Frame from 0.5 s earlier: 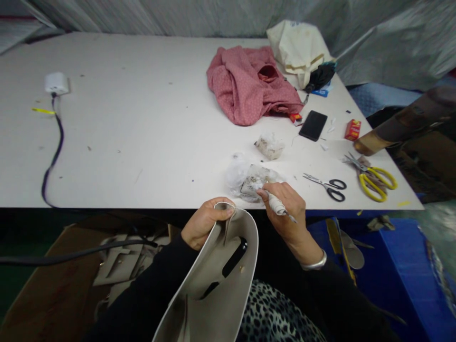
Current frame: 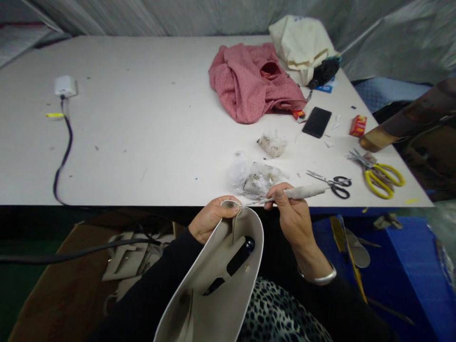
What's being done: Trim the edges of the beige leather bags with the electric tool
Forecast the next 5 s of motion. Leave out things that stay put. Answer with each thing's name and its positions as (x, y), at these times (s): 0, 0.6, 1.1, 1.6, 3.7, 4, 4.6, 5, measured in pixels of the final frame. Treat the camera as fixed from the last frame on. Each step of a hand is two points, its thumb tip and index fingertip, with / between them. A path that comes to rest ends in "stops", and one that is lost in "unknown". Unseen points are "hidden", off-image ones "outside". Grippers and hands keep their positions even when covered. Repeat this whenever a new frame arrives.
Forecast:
beige leather bag: (214, 280) (220, 281) (215, 272) (203, 238) (206, 236) (203, 240) stops
white wrapped tool with metal tips: (298, 193) (286, 196) (321, 244) (294, 193) (282, 200) stops
left hand: (245, 210)/(238, 208) (250, 210)/(243, 211) (237, 206)/(232, 207) (207, 200)/(205, 201) (210, 198)/(206, 200) stops
right hand: (277, 188)/(268, 198) (261, 197)/(257, 202) (287, 217)/(277, 207) (294, 186)/(292, 175) (290, 196)/(275, 187) (289, 196)/(276, 187) (288, 197)/(276, 187) (283, 193)/(277, 187)

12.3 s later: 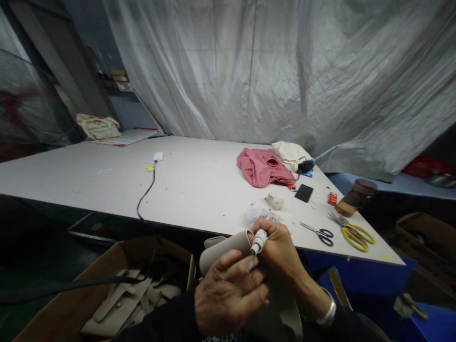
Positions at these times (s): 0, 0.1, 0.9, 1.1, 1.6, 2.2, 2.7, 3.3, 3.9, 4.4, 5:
beige leather bag: (246, 280) (246, 281) (224, 303) (225, 302) (236, 306) (251, 277) (258, 269) (255, 276) (252, 289) (255, 286) (255, 275)
white wrapped tool with metal tips: (259, 240) (258, 243) (256, 262) (261, 265) (265, 274) (301, 253) (296, 232) (292, 230) (293, 238) (288, 240) (302, 235)
left hand: (268, 295)/(269, 290) (272, 300)/(264, 292) (193, 217)/(191, 250) (190, 219)/(188, 252) (254, 276)/(261, 253) (252, 251)/(253, 258) (259, 247)/(259, 254) (260, 249)/(261, 255) (263, 254)/(265, 257) (265, 257)/(264, 262) (257, 247)/(255, 252)
right hand: (248, 236)/(251, 243) (248, 236)/(251, 243) (244, 263)/(246, 252) (247, 256)/(250, 254) (251, 264)/(250, 263) (286, 237)/(276, 232) (280, 223)/(279, 224) (277, 222)/(277, 223) (277, 236)/(274, 244) (272, 238)/(272, 248) (287, 226)/(283, 228)

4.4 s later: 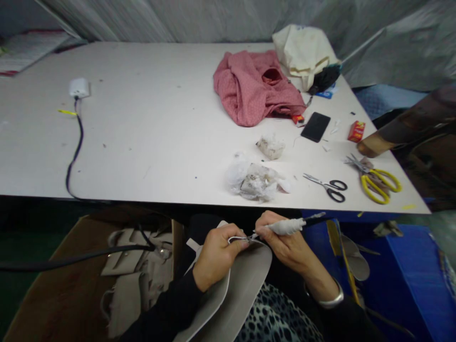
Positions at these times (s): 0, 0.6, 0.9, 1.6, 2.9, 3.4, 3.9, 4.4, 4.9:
beige leather bag: (232, 290) (233, 272) (226, 269) (218, 288) (219, 315) (197, 277) (185, 272) (193, 261) (192, 258)
white wrapped tool with metal tips: (284, 227) (307, 213) (296, 204) (287, 212) (309, 265) (327, 285) (260, 280) (231, 252) (251, 253)
left hand: (248, 241)/(247, 247) (237, 229)/(235, 235) (232, 224)/(230, 227) (236, 232)/(235, 235) (240, 250)/(236, 252) (146, 237)/(140, 234) (135, 267)/(134, 264) (150, 265)/(147, 270) (150, 267)/(145, 272)
right hand: (258, 226)/(258, 237) (283, 199)/(277, 200) (274, 191)/(270, 192) (264, 209)/(259, 218) (278, 247)/(267, 246) (295, 255)/(293, 247) (240, 273)/(239, 255) (235, 250)/(227, 246) (232, 250)/(244, 246)

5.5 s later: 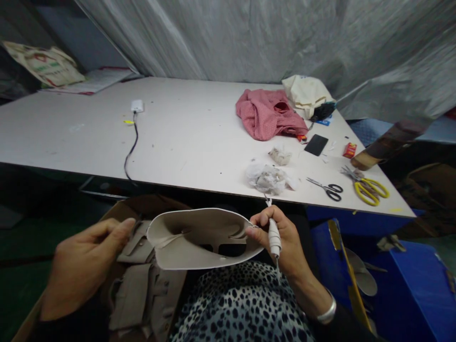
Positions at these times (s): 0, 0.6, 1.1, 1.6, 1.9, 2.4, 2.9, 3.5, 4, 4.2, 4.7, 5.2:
beige leather bag: (205, 239) (216, 258) (220, 252) (231, 237) (235, 232) (237, 232) (237, 235) (241, 235) (232, 227) stops
white wrapped tool with metal tips: (274, 236) (268, 222) (285, 213) (303, 189) (300, 187) (308, 191) (294, 195) (290, 187) (304, 185) (302, 185) (306, 190) (285, 187)
left hand: (137, 223)/(125, 242) (246, 228)/(259, 212) (249, 208)/(252, 207) (254, 199)/(252, 203) (257, 199)/(256, 202) (262, 201)/(260, 203) (264, 203)/(262, 205) (264, 210)/(264, 212) (252, 190)/(250, 194) (250, 190)/(247, 193) (253, 191)/(248, 193) (255, 189)/(249, 191)
right hand: (247, 230)/(262, 227) (249, 215)/(260, 216) (269, 198)/(268, 192) (287, 180)/(287, 183) (285, 180)/(283, 182) (287, 180)/(287, 183) (277, 191)/(275, 197) (275, 186)/(275, 201) (290, 177)/(287, 181) (285, 177)/(282, 181) (285, 180)/(281, 184) (268, 183)/(265, 189)

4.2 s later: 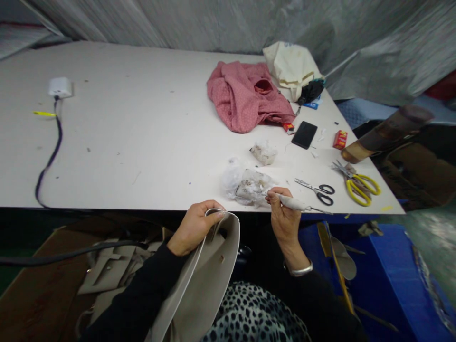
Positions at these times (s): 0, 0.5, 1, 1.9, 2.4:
beige leather bag: (201, 280) (201, 279) (201, 281) (204, 283) (207, 290)
white wrapped tool with metal tips: (292, 202) (299, 216) (272, 209) (267, 205) (268, 195)
right hand: (270, 192)/(267, 195) (271, 200)/(266, 203) (248, 206)/(245, 212) (243, 204)/(242, 207) (247, 190)/(243, 200)

